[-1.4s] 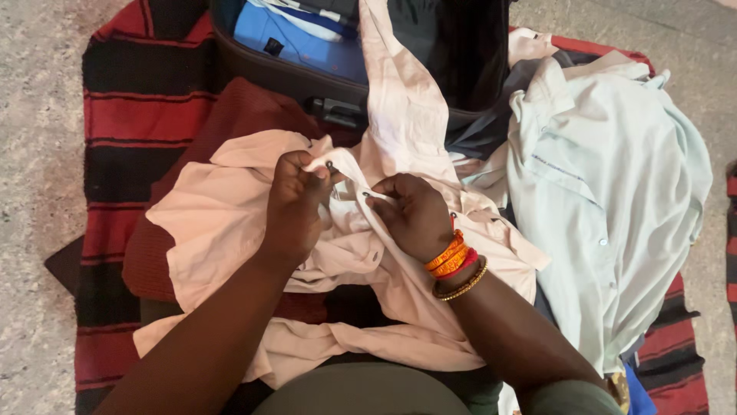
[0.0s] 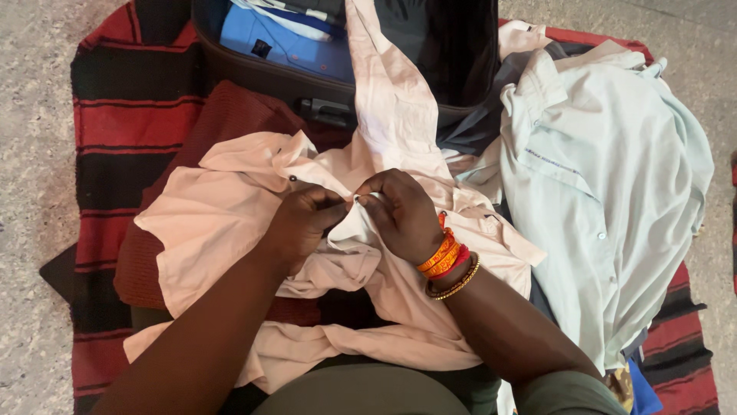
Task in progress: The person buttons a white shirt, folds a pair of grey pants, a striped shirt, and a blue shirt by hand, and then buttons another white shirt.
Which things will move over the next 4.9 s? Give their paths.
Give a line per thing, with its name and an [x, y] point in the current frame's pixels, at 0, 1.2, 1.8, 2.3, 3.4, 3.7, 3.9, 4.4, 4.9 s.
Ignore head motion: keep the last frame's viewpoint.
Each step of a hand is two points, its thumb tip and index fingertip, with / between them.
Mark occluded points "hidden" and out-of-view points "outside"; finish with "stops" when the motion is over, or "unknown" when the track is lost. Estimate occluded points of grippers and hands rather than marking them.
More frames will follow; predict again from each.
left hand: [348, 204]/[350, 211] [347, 204]/[347, 214] [353, 208]/[348, 219] [347, 221]/[349, 215] [346, 206]/[352, 212] [332, 187]/[337, 188] [317, 178]/[323, 177] [342, 209]/[349, 201] [350, 217]/[350, 213]
right hand: [365, 199]/[365, 193] [364, 217]/[368, 210] [366, 208]/[373, 206] [359, 216]/[358, 209] [371, 225]/[368, 218] [377, 225]/[382, 199] [376, 225]/[386, 199] [375, 206]/[370, 200] [366, 210]/[361, 203]

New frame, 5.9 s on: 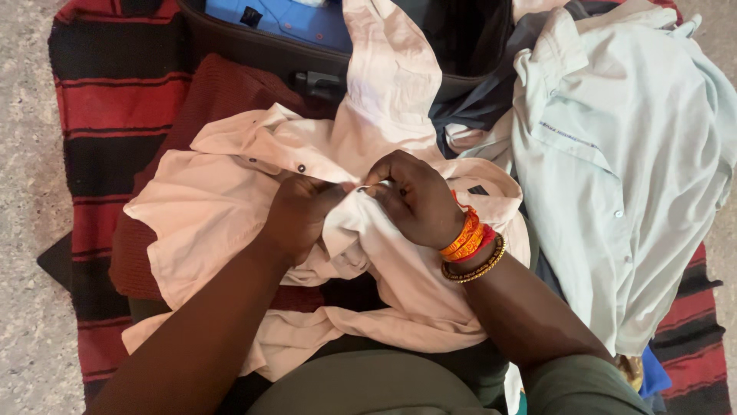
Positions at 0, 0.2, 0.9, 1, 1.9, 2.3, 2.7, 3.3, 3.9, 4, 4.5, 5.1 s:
pinkish-white shirt with dark buttons: [343, 224] [343, 224] [343, 225] [344, 225] [341, 231] [339, 224] [340, 221] [350, 226] [348, 226] [347, 229] [354, 238] [357, 240]
left hand: [349, 186]/[358, 188] [358, 196]/[360, 198] [355, 196]/[356, 213] [355, 197]/[363, 209] [338, 190]/[338, 202] [329, 169]/[330, 176] [316, 161]/[325, 170] [367, 197]/[376, 205] [354, 201]/[364, 205] [360, 206]/[366, 205] [374, 218]/[365, 216] [374, 212]/[375, 209]
right hand: [377, 190]/[373, 184] [371, 190]/[370, 187] [370, 194]/[364, 189] [370, 193]/[364, 188] [371, 209]/[360, 205] [377, 215]/[372, 182] [410, 212]/[413, 191] [392, 209]/[406, 202] [380, 211]/[383, 200] [381, 211]/[383, 202] [382, 214]/[378, 206] [388, 209]/[383, 205]

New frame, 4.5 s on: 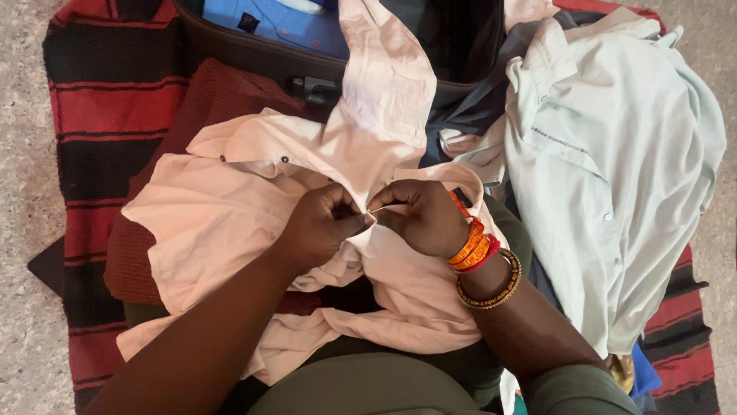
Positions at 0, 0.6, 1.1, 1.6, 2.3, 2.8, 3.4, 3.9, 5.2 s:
pinkish-white shirt with dark buttons: [350, 240] [354, 242] [351, 242] [345, 240] [342, 234] [343, 236] [349, 239] [348, 239] [448, 221]
left hand: [370, 221]/[361, 219] [371, 214]/[371, 211] [368, 218]/[367, 205] [359, 199]/[360, 200] [351, 191]/[351, 199] [359, 208]/[354, 196] [361, 217]/[352, 203] [357, 216]/[356, 196] [342, 208]/[306, 118]
right hand: [378, 216]/[375, 209] [384, 212]/[379, 208] [380, 217]/[376, 202] [383, 214]/[376, 208] [384, 216]/[368, 207] [378, 211]/[372, 203] [374, 213]/[370, 206] [374, 216]/[371, 210] [648, 270]/outside

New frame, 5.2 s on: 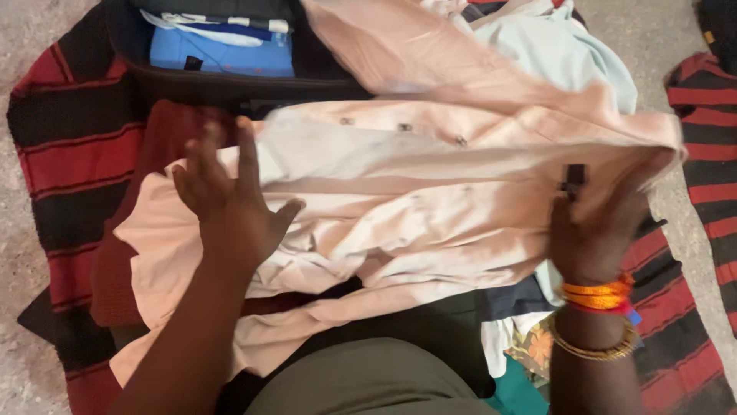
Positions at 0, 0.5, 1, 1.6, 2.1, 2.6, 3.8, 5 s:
pinkish-white shirt with dark buttons: [397, 196] [585, 230] [679, 350] [497, 256] [515, 259] [544, 148] [557, 145] [557, 145]
dark grey pants: [213, 7] [213, 7] [213, 7] [213, 7] [213, 7] [213, 7] [213, 7] outside
left hand: [301, 206]/[244, 130] [527, 336]/[527, 300] [641, 345]/[610, 257] [449, 140]/[443, 127] [483, 122]/[465, 120] [513, 18]/outside [263, 109]/[251, 104] [266, 92]/[249, 82]

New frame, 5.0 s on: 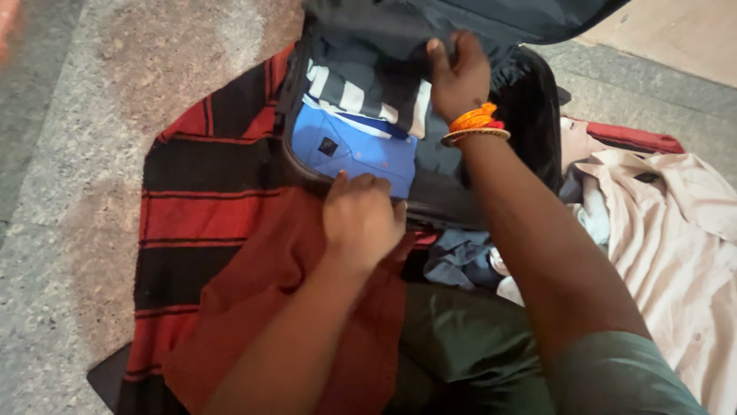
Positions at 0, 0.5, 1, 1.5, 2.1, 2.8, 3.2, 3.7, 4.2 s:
dark grey pants: [386, 29] [371, 205] [433, 334] [491, 315] [501, 348] [465, 378] [463, 379] [475, 393] [431, 375]
left hand: [401, 202]/[386, 188] [411, 189]/[402, 166] [524, 362]/[534, 313] [539, 384]/[515, 354] [499, 398]/[500, 346] [351, 385]/[320, 341] outside/[426, 387] [329, 404]/[345, 371] [192, 370]/[159, 334]
right hand: [431, 50]/[446, 49] [490, 294]/[509, 289] [536, 356]/[517, 330] [486, 306]/[469, 289] [576, 347]/[551, 324] [621, 399]/[584, 379] [619, 403]/[583, 379] [622, 408]/[582, 383] [630, 414]/[592, 374]

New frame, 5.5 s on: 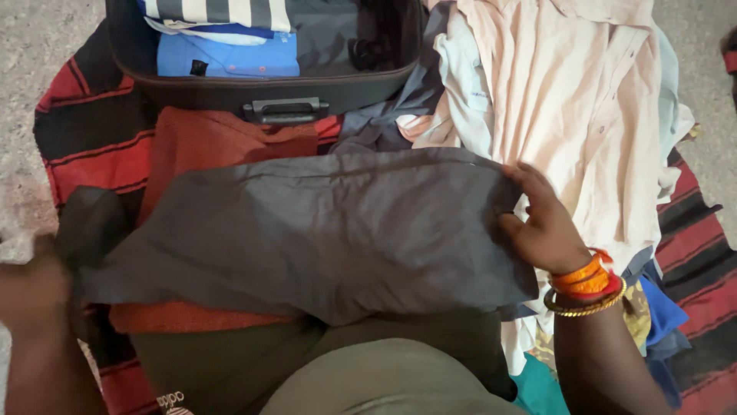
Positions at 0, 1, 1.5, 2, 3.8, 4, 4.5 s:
dark grey pants: [328, 236] [337, 249] [516, 250] [727, 305] [546, 133] [563, 90] [563, 90]
left hand: [57, 242]/[42, 244] [203, 295]/[178, 254] [292, 173]/[303, 121] [634, 318]/[672, 293] [512, 45]/outside [429, 117]/[420, 81] [274, 122]/[229, 84]
right hand: [500, 211]/[513, 163] [496, 257]/[495, 254] outside outside unknown

